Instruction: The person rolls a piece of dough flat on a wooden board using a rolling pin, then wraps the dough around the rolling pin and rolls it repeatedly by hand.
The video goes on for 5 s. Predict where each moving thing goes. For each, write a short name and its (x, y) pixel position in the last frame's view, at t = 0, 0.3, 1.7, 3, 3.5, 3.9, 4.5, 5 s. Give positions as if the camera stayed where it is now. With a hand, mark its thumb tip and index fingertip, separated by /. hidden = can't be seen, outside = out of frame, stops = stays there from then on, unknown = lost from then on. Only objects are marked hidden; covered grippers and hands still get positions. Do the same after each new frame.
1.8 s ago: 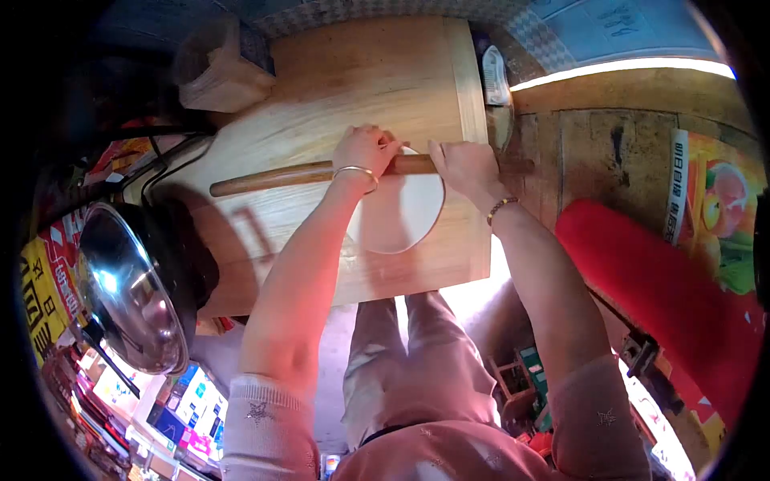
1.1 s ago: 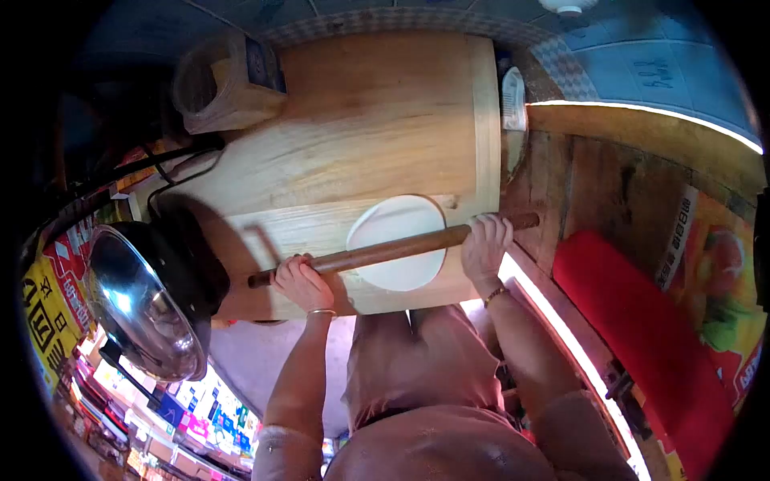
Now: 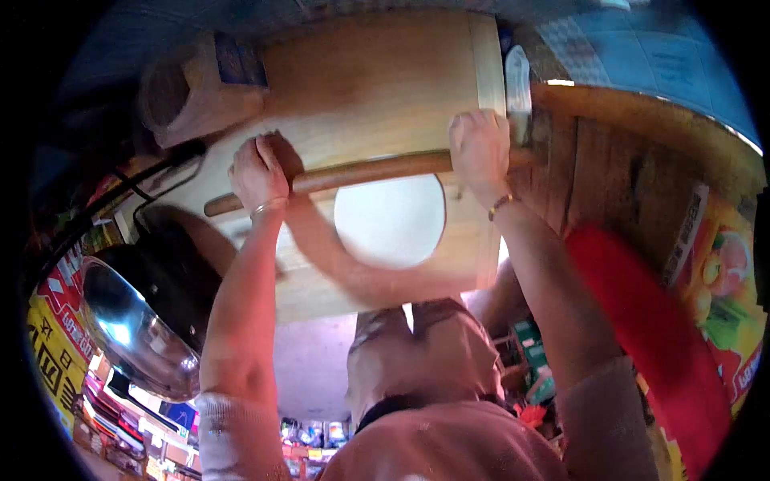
long wooden rolling pin: (375, 170) (380, 197) (505, 216) (376, 236) (370, 202) (370, 207) (372, 182) (384, 240)
flat round white dough: (390, 219) (392, 219) (348, 282) (389, 238) (385, 229) (385, 226) (386, 223) (393, 244)
left hand: (263, 139)/(261, 142) (279, 203)/(280, 201) (322, 288)/(292, 275) (270, 235)/(265, 226) (249, 184)/(255, 183) (261, 206)/(266, 206) (308, 148)/(295, 151) (285, 239)/(287, 240)
right hand: (455, 131)/(456, 130) (456, 164)/(458, 164) (527, 283)/(506, 300) (461, 197)/(465, 194) (458, 156)/(458, 157) (455, 170)/(456, 168) (442, 142)/(453, 155) (470, 206)/(472, 203)

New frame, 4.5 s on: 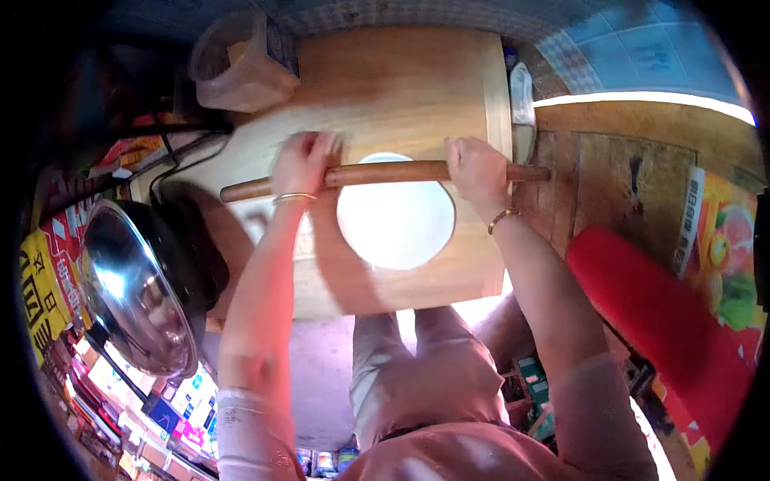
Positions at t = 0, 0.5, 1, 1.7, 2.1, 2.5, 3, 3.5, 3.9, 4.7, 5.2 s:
long wooden rolling pin: (385, 172) (393, 230) (389, 195) (399, 221) (397, 209) (382, 160) (393, 189) (382, 197) (383, 170) (380, 160) (383, 161)
flat round white dough: (396, 213) (401, 235) (397, 219) (399, 222) (397, 215) (394, 198) (402, 217) (393, 218) (392, 207) (389, 194) (391, 203)
left hand: (330, 133)/(317, 139) (296, 221)/(297, 225) (282, 164)/(284, 170) (300, 223)/(298, 223) (298, 217)/(297, 217) (287, 132)/(287, 139) (386, 168)/(374, 166) (283, 173)/(286, 178) (276, 133)/(281, 143) (276, 132)/(276, 136) (378, 133)/(363, 129)
right hand: (452, 137)/(461, 152) (477, 203)/(479, 202) (469, 161)/(472, 166) (464, 195)/(467, 193) (461, 187)/(463, 183) (448, 119)/(455, 124) (458, 166)/(467, 178) (479, 176)/(481, 179) (469, 123)/(474, 129) (465, 129)/(466, 134) (449, 132)/(464, 144)

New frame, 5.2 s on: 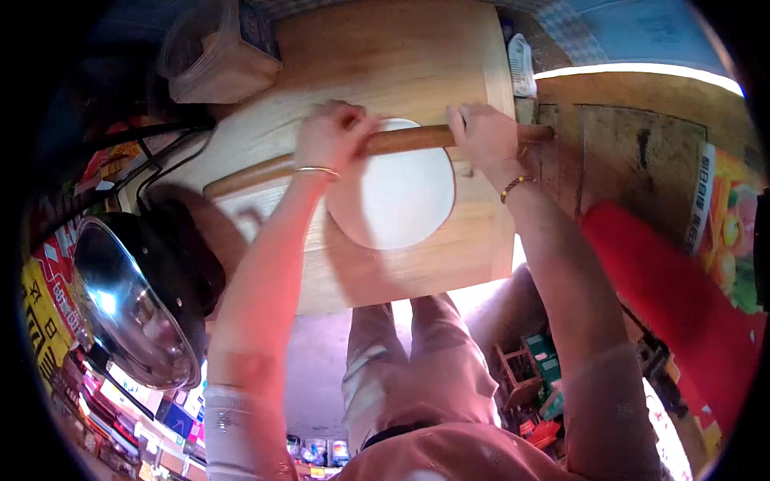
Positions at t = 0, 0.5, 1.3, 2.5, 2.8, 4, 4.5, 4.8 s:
long wooden rolling pin: (379, 143) (387, 199) (389, 189) (396, 161) (387, 239) (386, 195) (377, 139) (386, 160)
flat round white dough: (391, 188) (397, 218) (396, 207) (399, 205) (393, 231) (390, 206) (387, 200) (394, 207)
left hand: (371, 113)/(354, 111) (278, 190)/(283, 194) (281, 182)/(282, 185) (409, 137)/(392, 131) (285, 235)/(286, 235) (282, 181)/(278, 181) (274, 92)/(265, 99) (387, 139)/(369, 137)
right hand: (449, 107)/(466, 121) (476, 160)/(478, 160) (474, 160)/(477, 162) (447, 138)/(466, 155) (472, 202)/(477, 197) (468, 165)/(469, 164) (456, 94)/(462, 107) (445, 145)/(464, 158)

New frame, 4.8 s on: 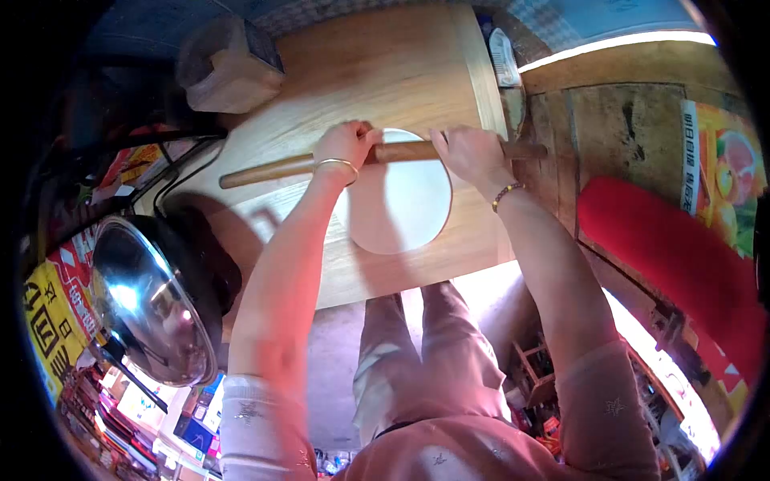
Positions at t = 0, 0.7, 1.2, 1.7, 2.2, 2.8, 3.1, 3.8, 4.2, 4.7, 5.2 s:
long wooden rolling pin: (383, 153) (393, 207) (390, 174) (387, 168) (387, 145) (384, 161) (393, 178) (396, 179) (387, 127) (389, 195) (392, 198)
flat round white dough: (393, 195) (401, 211) (400, 197) (398, 192) (401, 193) (398, 198) (399, 199) (399, 193) (399, 177) (399, 214) (397, 206)
left hand: (382, 133)/(366, 134) (304, 218)/(303, 218) (296, 171)/(300, 177) (295, 170)/(294, 169) (371, 118)/(356, 119) (284, 126)/(288, 132) (293, 164)/(295, 167) (298, 172)/(292, 171) (291, 96)/(284, 99) (344, 175)/(340, 180) (290, 207)/(293, 207)
right hand: (434, 134)/(454, 145) (465, 171)/(470, 168) (455, 144)/(459, 145) (452, 137)/(454, 142) (434, 113)/(450, 125) (470, 129)/(473, 132) (468, 154)/(471, 154) (464, 162)/(467, 157) (456, 92)/(460, 100) (467, 160)/(470, 162) (475, 163)/(477, 170)

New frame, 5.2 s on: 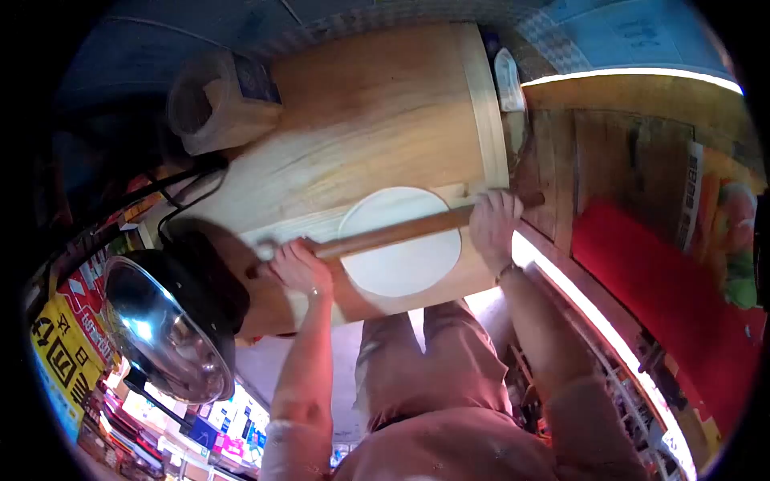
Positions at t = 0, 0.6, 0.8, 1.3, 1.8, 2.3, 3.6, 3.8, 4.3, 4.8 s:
long wooden rolling pin: (395, 233) (384, 197) (377, 166) (389, 201) (379, 201) (380, 193) (386, 229) (390, 237) (390, 204) (395, 204)
flat round white dough: (399, 242) (395, 227) (393, 222) (399, 233) (390, 232) (389, 224) (397, 253) (398, 251) (395, 236) (401, 244)
left hand: (296, 240)/(298, 237) (281, 192)/(286, 195) (265, 144)/(271, 150) (391, 175)/(376, 172) (281, 183)/(287, 185) (271, 193)/(276, 195) (351, 213)/(345, 213) (311, 236)/(310, 236) (302, 190)/(302, 188) (407, 184)/(394, 186)
right hand: (476, 200)/(478, 205) (460, 157)/(463, 160) (442, 100)/(448, 108) (457, 174)/(473, 190) (456, 168)/(458, 172) (450, 149)/(452, 152) (458, 192)/(463, 191) (468, 208)/(472, 208) (461, 176)/(462, 175) (434, 193)/(456, 194)

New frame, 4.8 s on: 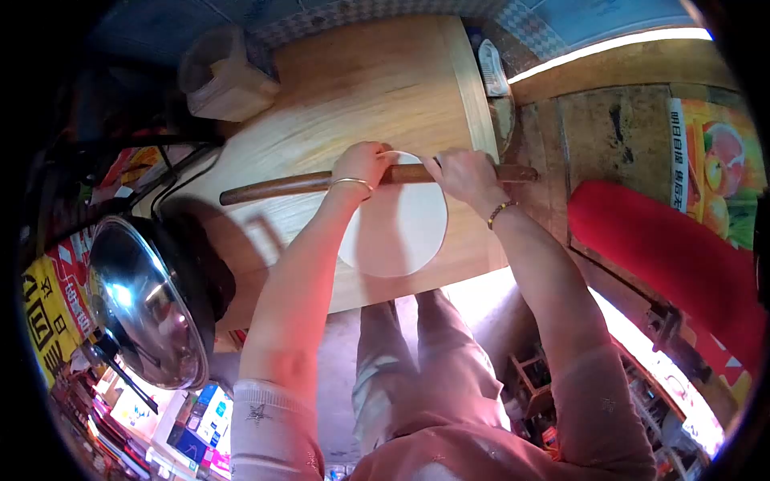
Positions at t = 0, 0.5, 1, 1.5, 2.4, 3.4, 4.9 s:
long wooden rolling pin: (385, 176) (360, 168) (354, 152) (372, 149) (398, 209) (382, 171) (384, 154)
flat round white dough: (391, 218) (367, 211) (362, 200) (371, 196) (398, 223) (387, 197) (391, 197)
left hand: (396, 154)/(384, 160) (264, 137)/(266, 142) (257, 127)/(262, 133) (305, 100)/(300, 102) (295, 216)/(294, 212) (279, 171)/(281, 176) (381, 135)/(366, 143)
right hand: (424, 163)/(445, 167) (438, 158)/(439, 154) (417, 100)/(421, 101) (461, 131)/(465, 131) (473, 193)/(483, 179) (462, 136)/(462, 131) (432, 129)/(447, 139)

